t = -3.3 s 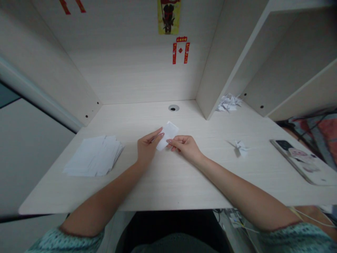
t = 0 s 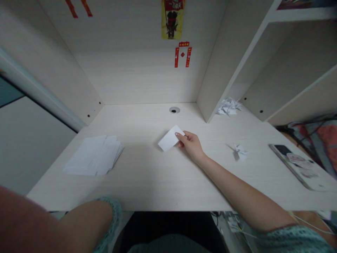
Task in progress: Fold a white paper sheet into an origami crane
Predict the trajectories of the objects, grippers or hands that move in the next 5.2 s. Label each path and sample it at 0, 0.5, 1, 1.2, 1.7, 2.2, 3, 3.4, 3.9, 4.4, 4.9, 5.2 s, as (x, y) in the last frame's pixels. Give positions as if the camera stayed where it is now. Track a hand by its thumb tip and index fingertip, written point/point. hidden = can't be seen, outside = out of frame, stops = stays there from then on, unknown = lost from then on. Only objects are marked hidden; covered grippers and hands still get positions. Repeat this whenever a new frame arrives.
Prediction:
white paper sheet: (171, 138) (171, 138) (171, 138) (171, 139) (173, 139) (171, 135) (150, 123) (167, 135) (162, 132) (161, 130) (171, 134) (172, 132)
right hand: (177, 134)/(178, 141) (177, 134)/(178, 141) (177, 134)/(179, 141) (176, 135)/(177, 140) (176, 134)/(176, 134) (175, 135)/(175, 140) (167, 148)/(167, 153) (172, 140)/(172, 146) (170, 139)/(172, 147) (174, 138)/(172, 134) (170, 143)/(173, 128) (170, 142)/(172, 129)

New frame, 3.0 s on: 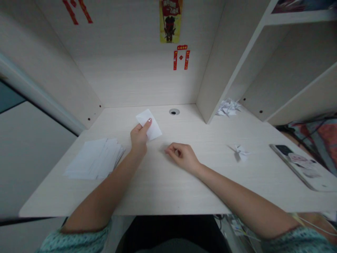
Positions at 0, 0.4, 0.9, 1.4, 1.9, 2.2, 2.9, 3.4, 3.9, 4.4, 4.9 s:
white paper sheet: (150, 125) (167, 137) (162, 134) (161, 132) (171, 136) (171, 134) (168, 137) (169, 137) (171, 140) (169, 145) (169, 142)
left hand: (152, 120)/(153, 121) (170, 134)/(171, 135) (164, 130)/(167, 130) (162, 129)/(163, 128) (173, 137)/(176, 131) (173, 137)/(169, 128) (162, 138)/(163, 134) (160, 138)/(158, 139) (158, 133)/(163, 130) (166, 140)/(167, 140) (163, 138)/(163, 139)
right hand: (167, 150)/(167, 155) (172, 142)/(172, 148) (170, 141)/(172, 149) (174, 140)/(172, 136) (170, 145)/(173, 130) (170, 144)/(172, 131) (177, 135)/(175, 137) (177, 136)/(176, 140) (179, 136)/(178, 137) (172, 141)/(171, 139) (175, 137)/(174, 139)

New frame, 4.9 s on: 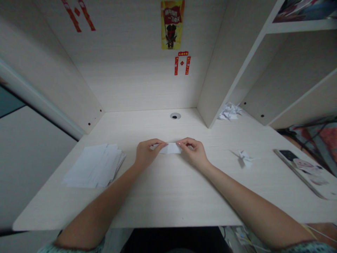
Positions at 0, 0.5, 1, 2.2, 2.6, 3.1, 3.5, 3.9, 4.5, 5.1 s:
white paper sheet: (172, 148) (175, 144) (173, 147) (171, 143) (170, 140) (172, 139) (173, 141) (171, 141) (170, 142) (169, 146)
left hand: (166, 144)/(166, 145) (157, 135)/(158, 137) (166, 146)/(165, 148) (163, 142)/(167, 138) (160, 145)/(165, 134) (168, 146)/(158, 125) (165, 141)/(158, 130) (167, 144)/(156, 128) (169, 143)/(157, 127) (161, 138)/(156, 130)
right hand: (178, 143)/(177, 145) (184, 139)/(183, 144) (180, 142)/(179, 146) (181, 142)/(176, 141) (191, 134)/(183, 133) (182, 142)/(181, 133) (183, 141)/(181, 133) (181, 143)/(185, 128) (179, 145)/(178, 132) (176, 148)/(176, 138)

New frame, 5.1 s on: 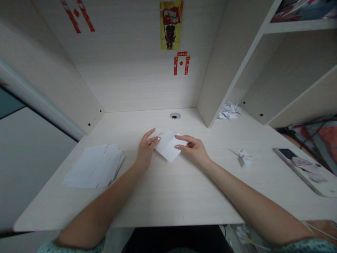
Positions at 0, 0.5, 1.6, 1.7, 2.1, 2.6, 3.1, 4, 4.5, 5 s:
white paper sheet: (169, 145) (172, 143) (172, 148) (172, 148) (172, 142) (170, 142) (170, 144) (169, 143) (169, 145) (172, 139)
left hand: (161, 138)/(156, 130) (168, 146)/(167, 138) (170, 149)/(170, 146) (169, 148)/(169, 148) (161, 141)/(160, 141) (160, 140)/(160, 140) (159, 139)/(158, 140) (162, 139)/(160, 142) (164, 140)/(163, 143) (164, 140)/(160, 131)
right hand: (177, 147)/(176, 138) (180, 142)/(180, 137) (175, 148)/(174, 147) (175, 149)/(174, 148) (186, 138)/(184, 139) (184, 139)/(188, 130) (179, 142)/(178, 143) (178, 145)/(175, 146) (181, 143)/(180, 133) (184, 138)/(182, 135)

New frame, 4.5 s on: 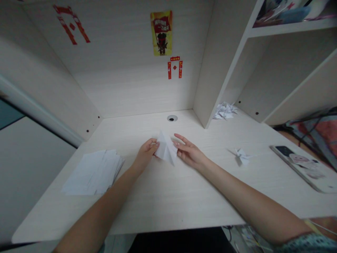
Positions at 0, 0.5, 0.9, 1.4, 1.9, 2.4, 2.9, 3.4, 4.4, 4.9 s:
left hand: (161, 144)/(160, 146) (160, 143)/(157, 134) (168, 150)/(164, 135) (164, 147)/(163, 139) (165, 147)/(164, 140) (163, 145)/(160, 139) (161, 145)/(159, 138) (163, 147)/(161, 140) (165, 149)/(170, 144) (167, 150)/(170, 148)
right hand: (177, 145)/(176, 136) (180, 140)/(179, 137) (180, 140)/(177, 138) (177, 146)/(174, 139) (176, 149)/(174, 140) (175, 151)/(170, 142) (175, 152)/(169, 141) (174, 151)/(170, 141) (171, 153)/(170, 139) (170, 152)/(170, 139)

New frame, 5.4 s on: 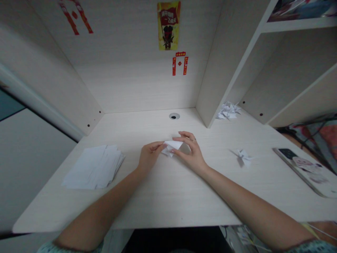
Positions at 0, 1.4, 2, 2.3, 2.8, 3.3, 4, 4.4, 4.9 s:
left hand: (166, 145)/(169, 145) (167, 146)/(169, 141) (166, 145)/(167, 141) (164, 142)/(165, 139) (174, 153)/(173, 153) (175, 153)/(174, 154) (177, 158)/(173, 161) (178, 158)/(178, 160) (175, 155)/(174, 161)
right hand: (172, 151)/(173, 140) (173, 152)/(169, 145) (171, 151)/(172, 147) (172, 147)/(176, 145) (174, 147)/(175, 138) (174, 147)/(173, 148) (174, 148)/(174, 150) (177, 145)/(179, 149) (172, 149)/(174, 155)

